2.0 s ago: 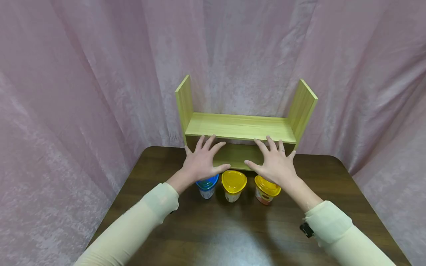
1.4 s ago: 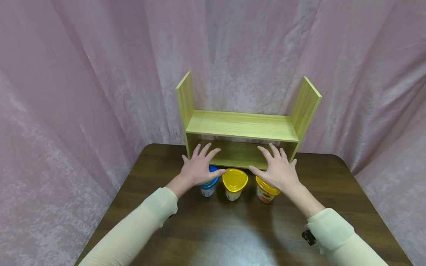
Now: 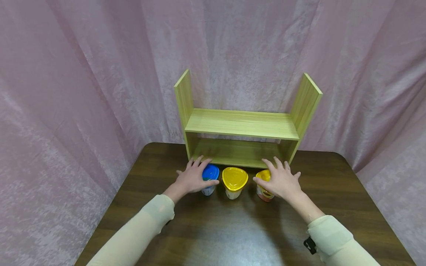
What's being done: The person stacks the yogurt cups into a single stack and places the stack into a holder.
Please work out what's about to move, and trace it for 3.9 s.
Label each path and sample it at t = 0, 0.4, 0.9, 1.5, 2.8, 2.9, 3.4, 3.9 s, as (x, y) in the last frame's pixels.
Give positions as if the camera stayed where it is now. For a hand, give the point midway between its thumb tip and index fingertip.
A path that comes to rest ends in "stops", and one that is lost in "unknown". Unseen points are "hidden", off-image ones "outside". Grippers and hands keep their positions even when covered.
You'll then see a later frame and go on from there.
yellow-lidded yogurt cup with red fruit label: (266, 186) (266, 186) (266, 186) (264, 184) (268, 174) (266, 172) (255, 160) (245, 158)
left hand: (213, 169) (211, 171) (208, 171) (205, 173) stops
right hand: (256, 168) (257, 171) (259, 174) (259, 176) (265, 165) (263, 164) (252, 152) (242, 151)

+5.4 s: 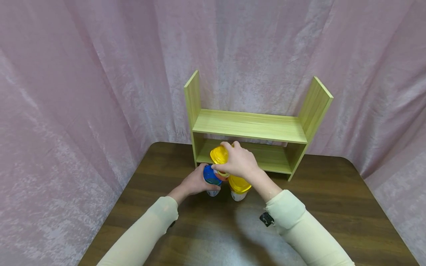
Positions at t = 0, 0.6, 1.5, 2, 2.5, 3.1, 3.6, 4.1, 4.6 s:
yellow-lidded yogurt cup with red fruit label: (222, 162) (218, 161) (211, 159) stops
right hand: (215, 155) (212, 153) (205, 152) (204, 153) (204, 153) (202, 152) (200, 151) (201, 147) (223, 139)

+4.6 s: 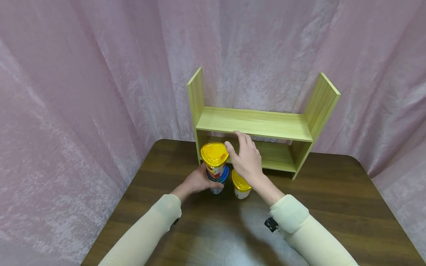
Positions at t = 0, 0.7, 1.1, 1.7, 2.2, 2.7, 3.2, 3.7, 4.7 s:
yellow-lidded yogurt cup with white label: (242, 185) (242, 185) (242, 185) (241, 182) (246, 175) (251, 165) (250, 156) (248, 145) (231, 132)
right hand: (227, 137) (233, 161) (232, 172) (233, 176) (240, 170) (245, 155) (243, 146) (242, 134) (224, 122)

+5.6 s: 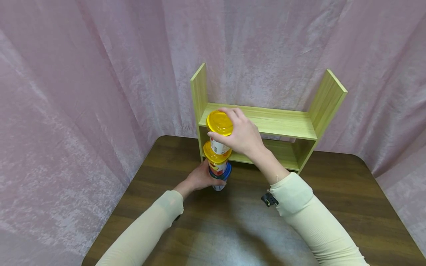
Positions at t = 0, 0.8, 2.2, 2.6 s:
right hand: (212, 122) (208, 124) (220, 116) (236, 115)

